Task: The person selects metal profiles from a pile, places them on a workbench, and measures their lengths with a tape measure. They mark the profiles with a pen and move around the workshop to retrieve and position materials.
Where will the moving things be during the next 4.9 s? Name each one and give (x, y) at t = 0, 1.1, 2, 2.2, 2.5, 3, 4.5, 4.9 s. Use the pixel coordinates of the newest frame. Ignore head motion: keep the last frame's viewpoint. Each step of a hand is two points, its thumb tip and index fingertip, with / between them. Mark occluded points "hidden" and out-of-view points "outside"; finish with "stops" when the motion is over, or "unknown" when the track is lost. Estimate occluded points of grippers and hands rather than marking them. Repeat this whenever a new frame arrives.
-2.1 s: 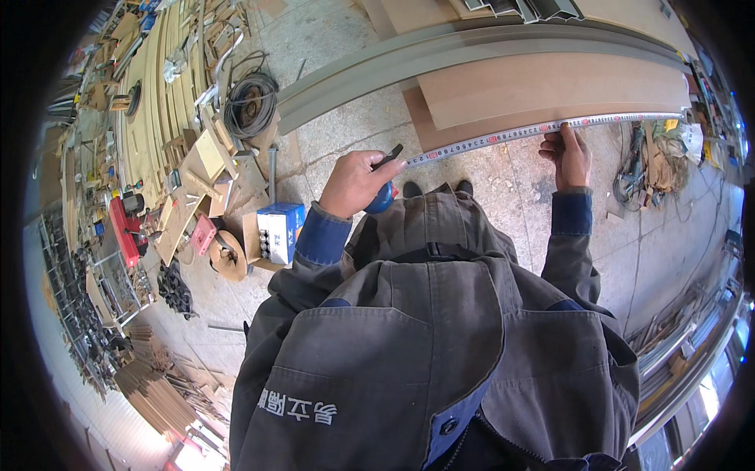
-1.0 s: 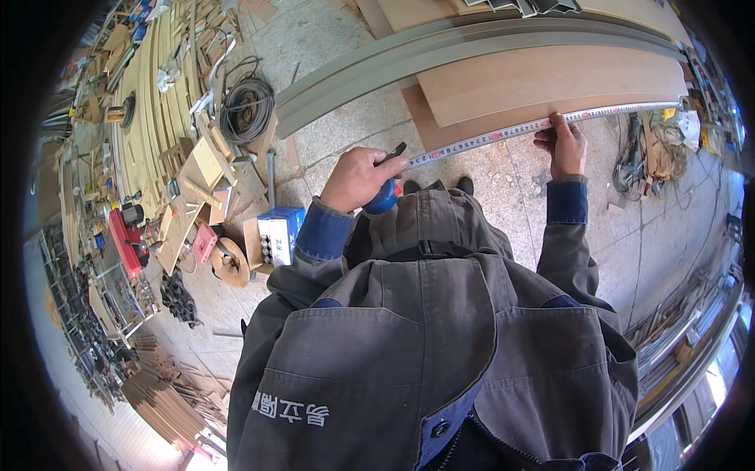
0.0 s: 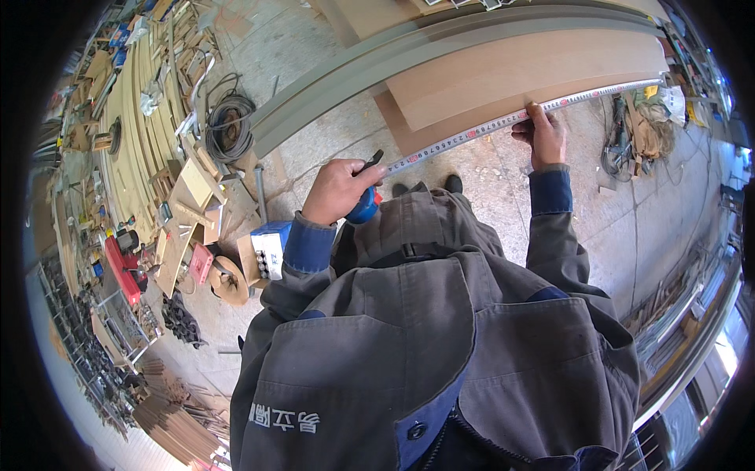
blue tape measure: (363, 207) (364, 208) (358, 206) (359, 206) (359, 208) (363, 212) (372, 239) (341, 230)
black pen: (370, 162) (372, 163) (364, 167) (365, 166) (366, 166) (369, 171) (378, 191) (338, 178)
pair of dark grey stepped metal profiles: (486, 4) (486, 4) (486, 4) (486, 4) (486, 4) (486, 4) outside outside
left hand: (383, 169)/(373, 182) (382, 170)/(372, 183) (375, 173)/(368, 184) (376, 172)/(369, 184) (378, 173)/(369, 184) (380, 178)/(374, 189) (388, 201)/(386, 209) (353, 183)/(351, 196)
right hand: (531, 103)/(521, 112) (531, 103)/(522, 110) (523, 107)/(512, 122) (524, 106)/(512, 119) (525, 108)/(513, 120) (536, 116)/(523, 124) outside outside

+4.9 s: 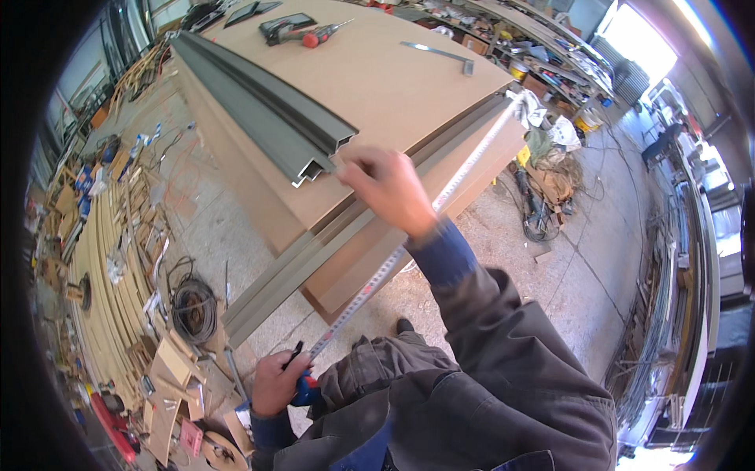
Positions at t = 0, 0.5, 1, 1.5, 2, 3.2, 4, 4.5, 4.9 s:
blue tape measure: (306, 390) (295, 349) (299, 315) (283, 287) (286, 299) (293, 296) stops
black pen: (294, 354) (279, 310) (281, 282) (272, 251) (282, 251) (289, 244) stops
left hand: (304, 357)/(307, 366) (291, 315)/(294, 328) (294, 284)/(293, 302) (283, 254)/(278, 274) (293, 253)/(284, 270) (298, 249)/(294, 267) stops
right hand: (353, 168)/(355, 171) (465, 144)/(453, 154) (469, 120)/(462, 130) (463, 116)/(458, 130) (460, 116)/(458, 128) (464, 117)/(461, 127) stops

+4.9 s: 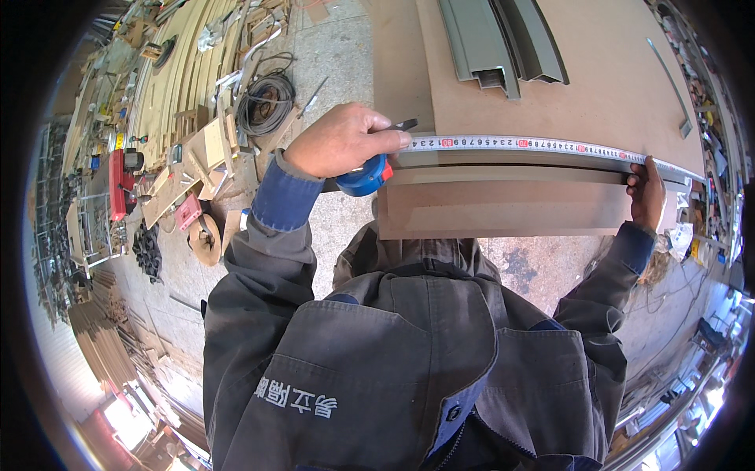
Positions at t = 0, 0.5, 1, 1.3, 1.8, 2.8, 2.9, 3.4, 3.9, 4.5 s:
blue tape measure: (365, 177) (356, 179) (347, 260) (324, 287) (331, 283) (331, 270) (329, 269) (326, 261) (337, 256) (345, 255)
black pen: (399, 126) (384, 133) (343, 211) (320, 248) (335, 245) (345, 236) (343, 235) (346, 229) (354, 223) (358, 223)
left hand: (408, 141)/(391, 151) (398, 145)/(374, 154) (353, 222)/(327, 227) (326, 259)/(310, 267) (344, 255)/(332, 261) (350, 245)/(336, 253) (350, 243)/(336, 252) (354, 237)/(340, 246) (361, 233)/(350, 235) (363, 235)/(353, 236)
right hand: (649, 157)/(640, 161) (642, 158)/(630, 159) (627, 223)/(616, 222) (603, 241)/(593, 242) (597, 231)/(584, 234) (596, 227)/(584, 230) (595, 227)/(582, 231) (595, 227)/(584, 233) (599, 222)/(591, 231) (601, 223)/(593, 232)

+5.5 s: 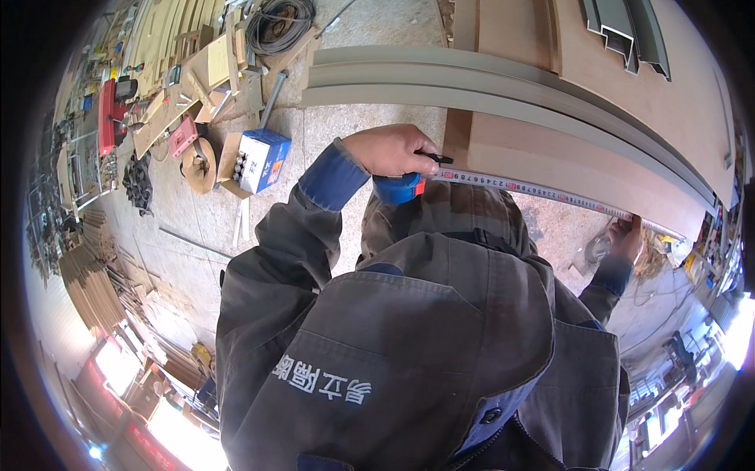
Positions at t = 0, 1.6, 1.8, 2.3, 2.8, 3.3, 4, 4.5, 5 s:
blue tape measure: (398, 187) (378, 182) (383, 181) (386, 189) (383, 184) (387, 186) (391, 181) (393, 207) (384, 213)
black pen: (435, 158) (410, 153) (409, 150) (408, 156) (403, 151) (427, 155) (432, 157) (420, 177) (397, 169)
left hand: (436, 171)/(428, 169) (417, 165)/(411, 173) (415, 163)/(411, 170) (413, 168)/(403, 176) (412, 166)/(398, 166) (431, 170)/(421, 177) (432, 170)/(426, 176) (430, 186)/(412, 194) (409, 181)/(395, 192)
right hand: (637, 212)/(627, 217) (628, 208)/(613, 211) (628, 207)/(611, 208) (627, 207)/(610, 206) (626, 205)/(612, 207) (634, 210)/(621, 213) (635, 210)/(625, 216) (632, 221)/(618, 222) (643, 221)/(628, 220)

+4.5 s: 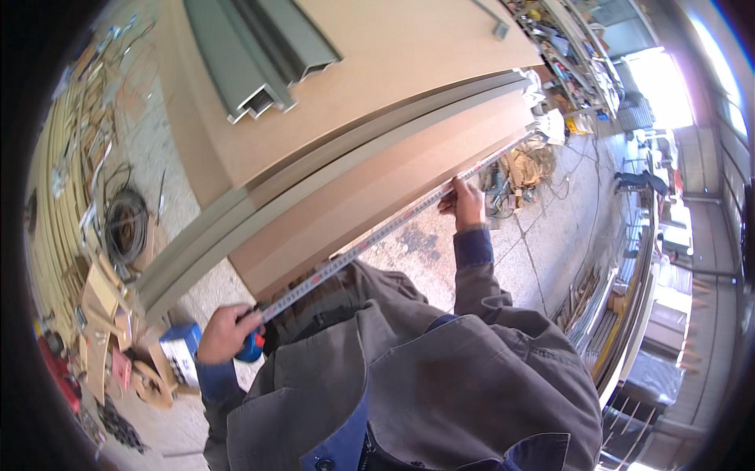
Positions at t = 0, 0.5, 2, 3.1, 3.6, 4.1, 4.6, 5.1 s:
blue tape measure: (250, 345) (235, 359) (243, 335) (226, 258) (234, 242) (235, 245) (200, 240) (202, 245)
black pen: (249, 312) (228, 320) (231, 287) (221, 193) (226, 184) (226, 185) (208, 180) (206, 185)
left hand: (257, 315)/(256, 326) (239, 324)/(241, 335) (244, 289)/(244, 299) (234, 200)/(226, 217) (235, 195)/(231, 206) (233, 196)/(233, 208) (218, 186)/(214, 207) (217, 190)/(212, 211)
right hand: (455, 176)/(445, 188) (456, 170)/(443, 183) (484, 107)/(470, 119) (479, 76)/(470, 86) (482, 75)/(477, 86) (485, 75)/(478, 84) (477, 76)/(466, 89) (472, 77)/(466, 92)

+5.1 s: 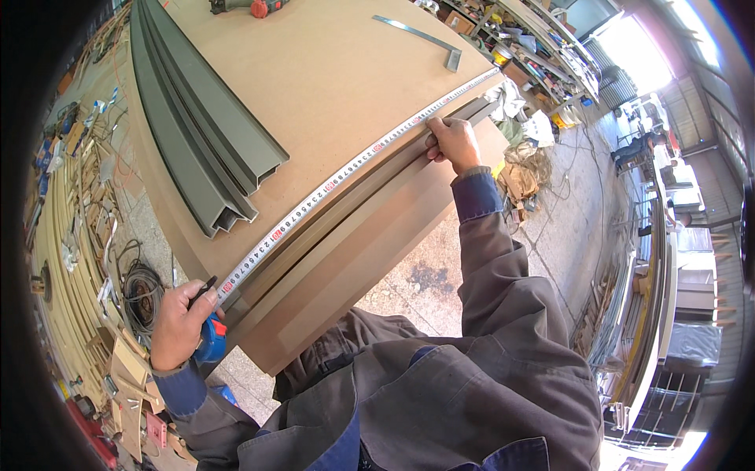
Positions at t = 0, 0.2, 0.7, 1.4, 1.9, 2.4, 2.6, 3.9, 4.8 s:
blue tape measure: (211, 341) (209, 337) (219, 321) (234, 309) (216, 332) (211, 331) (211, 332) (214, 342) (284, 411)
black pen: (203, 291) (202, 287) (204, 276) (206, 272) (198, 288) (200, 285) (200, 285) (204, 293) (273, 363)
left hand: (213, 295)/(215, 311) (213, 292)/(214, 306) (213, 285)/(213, 284) (212, 279)/(212, 284) (209, 287)/(210, 291) (211, 285)/(208, 302) (211, 284)/(210, 301) (217, 298)/(220, 313) (280, 368)/(287, 377)
right hand: (430, 120)/(429, 136) (436, 122)/(432, 139) (447, 118)/(443, 129) (447, 111)/(444, 129) (439, 118)/(433, 130) (438, 122)/(430, 136) (437, 122)/(430, 137) (442, 116)/(429, 131) (386, 204)/(361, 170)

